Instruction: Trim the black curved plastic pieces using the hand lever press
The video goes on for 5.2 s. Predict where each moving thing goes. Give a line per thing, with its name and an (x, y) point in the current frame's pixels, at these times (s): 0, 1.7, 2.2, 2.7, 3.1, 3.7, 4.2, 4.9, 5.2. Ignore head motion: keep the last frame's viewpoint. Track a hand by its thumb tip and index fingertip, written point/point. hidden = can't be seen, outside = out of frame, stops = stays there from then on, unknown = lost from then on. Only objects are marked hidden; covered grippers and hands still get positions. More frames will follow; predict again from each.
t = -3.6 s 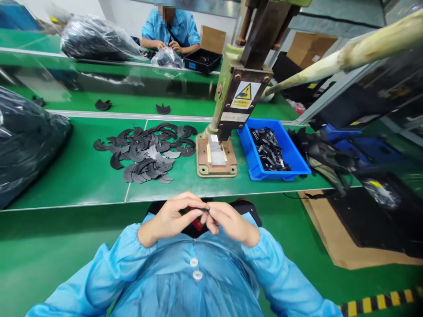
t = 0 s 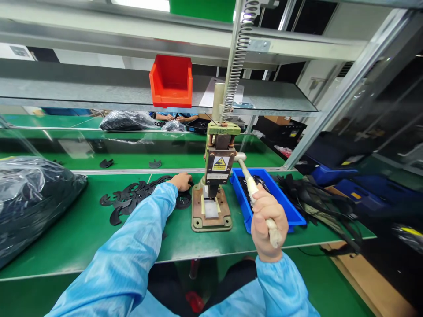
black curved plastic piece: hidden (186, 180) (185, 174) (190, 185) (196, 198) (206, 202) stops
left hand: (191, 186)/(192, 181) (186, 187)/(188, 183) (186, 176)/(185, 175) unknown
right hand: (259, 214)/(259, 218) (256, 222)/(258, 224) (256, 223)/(259, 224) (258, 220)/(258, 221) stops

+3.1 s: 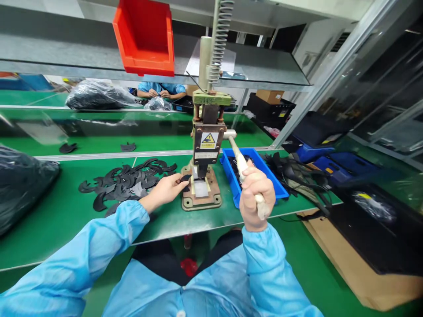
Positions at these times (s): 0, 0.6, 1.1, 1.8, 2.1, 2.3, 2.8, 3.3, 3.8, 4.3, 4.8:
black curved plastic piece: (185, 178) (195, 181) (195, 183) (196, 182) (194, 183) (195, 183) (197, 181) stops
black curved plastic piece: hidden hidden hidden hidden hidden hidden hidden hidden (174, 183) (175, 176) (187, 174)
left hand: (189, 183)/(183, 185) (202, 177)/(196, 176) (203, 180)/(198, 180) (199, 180)/(193, 181) (199, 181)/(191, 181) (199, 181)/(191, 180) (199, 173)/(194, 179) (184, 164)/(186, 168) (173, 190)/(172, 182) (177, 182)/(167, 183) (192, 177)/(186, 176)

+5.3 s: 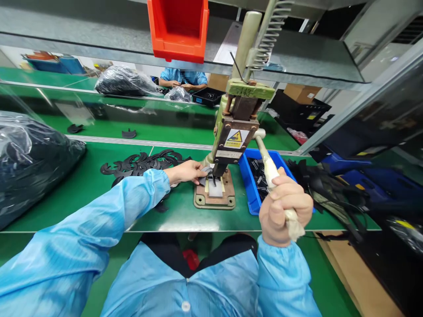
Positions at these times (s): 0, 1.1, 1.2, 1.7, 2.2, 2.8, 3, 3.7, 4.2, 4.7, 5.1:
tape-wrapped press lever: (271, 172) (272, 172) (272, 172) (270, 172) (326, 119) (333, 118) stops
small black clip: hidden hidden hidden hidden (212, 177) (208, 215) (210, 217) (203, 220) (202, 225) (208, 223) (206, 223)
black curved plastic piece: (214, 180) (214, 180) (214, 180) (214, 180) (213, 177) (204, 214) (207, 218) (203, 217) (201, 224) (206, 217) (204, 215)
black curved plastic piece: (205, 173) (206, 176) (206, 176) (206, 176) (206, 179) (197, 211) (199, 214) (200, 222) (197, 226) (201, 220) (196, 215)
left hand: (213, 176)/(203, 175) (213, 177)/(202, 174) (213, 178)/(204, 175) (212, 178)/(207, 176) (210, 173)/(206, 176) (202, 207)/(191, 209) (203, 208)/(193, 213) (201, 213)/(187, 223) (205, 215)/(190, 220) (199, 209)/(197, 211) (208, 229)/(203, 219)
right hand: (272, 203)/(278, 206) (272, 205)/(279, 208) (272, 204)/(280, 207) (272, 202)/(281, 208) (326, 121)/(339, 86) (200, 211)/(203, 211) (201, 215)/(204, 215) (205, 227)/(202, 225) (203, 229)/(199, 227) (212, 224)/(209, 218) (211, 225)/(207, 220)

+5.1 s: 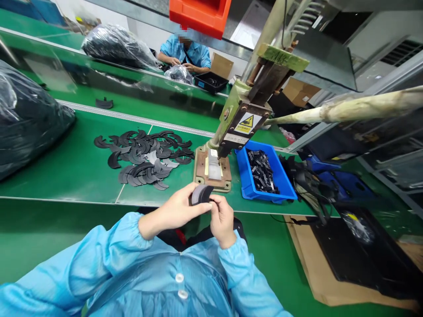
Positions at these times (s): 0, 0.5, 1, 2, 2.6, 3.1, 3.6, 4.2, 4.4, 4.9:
black curved plastic piece: (206, 194) (208, 201) (208, 199) (179, 123) (174, 116) stops
black curved plastic piece: (198, 194) (193, 201) (193, 197) (177, 120) (174, 116) stops
left hand: (213, 204)/(206, 196) (211, 213)/(209, 199) (205, 204)/(202, 199) (185, 118)/(178, 120) (184, 128)/(180, 129) (196, 192)/(195, 196) (196, 192)/(195, 196) (198, 204)/(201, 193) (199, 207)/(203, 198) (202, 206)/(203, 203)
right hand: (212, 203)/(208, 198) (208, 207)/(202, 203) (210, 207)/(204, 203) (233, 191)/(231, 187) (231, 192)/(227, 190) (264, 180)/(265, 177) unknown

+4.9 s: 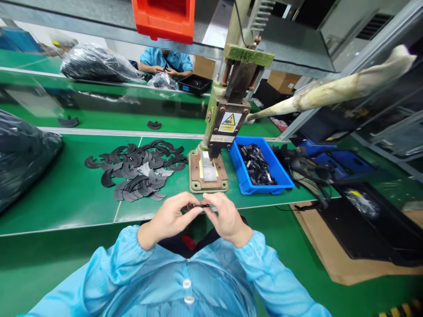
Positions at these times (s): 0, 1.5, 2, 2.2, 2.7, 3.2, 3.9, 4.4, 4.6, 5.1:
tape-wrapped press lever: (317, 95) (266, 155) (266, 153) (266, 153) (267, 154) (267, 155) (268, 155) stops
small black clip: (204, 206) (206, 164) (209, 165) (209, 165) (209, 165) (209, 165) (209, 165) hidden hidden hidden
black curved plastic piece: hidden hidden hidden (180, 149) (188, 146) (202, 153) (205, 165) (205, 165) (205, 167) (213, 167)
left hand: (199, 211)/(200, 208) (201, 168)/(205, 165) (172, 153)/(172, 148) (181, 153)/(179, 147) (186, 152)/(184, 149) (203, 157)/(190, 158) (210, 163)/(201, 162) (209, 165)/(204, 163) (209, 164)/(204, 165) (210, 151)/(206, 165)
right hand: (206, 209)/(202, 195) (269, 189)/(267, 196) (270, 188)/(267, 194) unknown

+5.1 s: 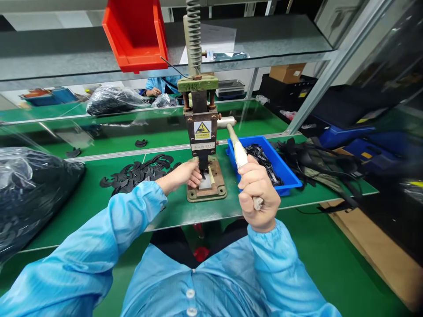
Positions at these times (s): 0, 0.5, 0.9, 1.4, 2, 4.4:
black curved plastic piece: hidden hidden (180, 166) (186, 168) (193, 170) (195, 172)
left hand: (199, 159)/(199, 172) (169, 172)/(174, 164) (184, 168)/(177, 162) (191, 163)/(185, 168) (200, 170)/(191, 170) (200, 171)/(196, 172)

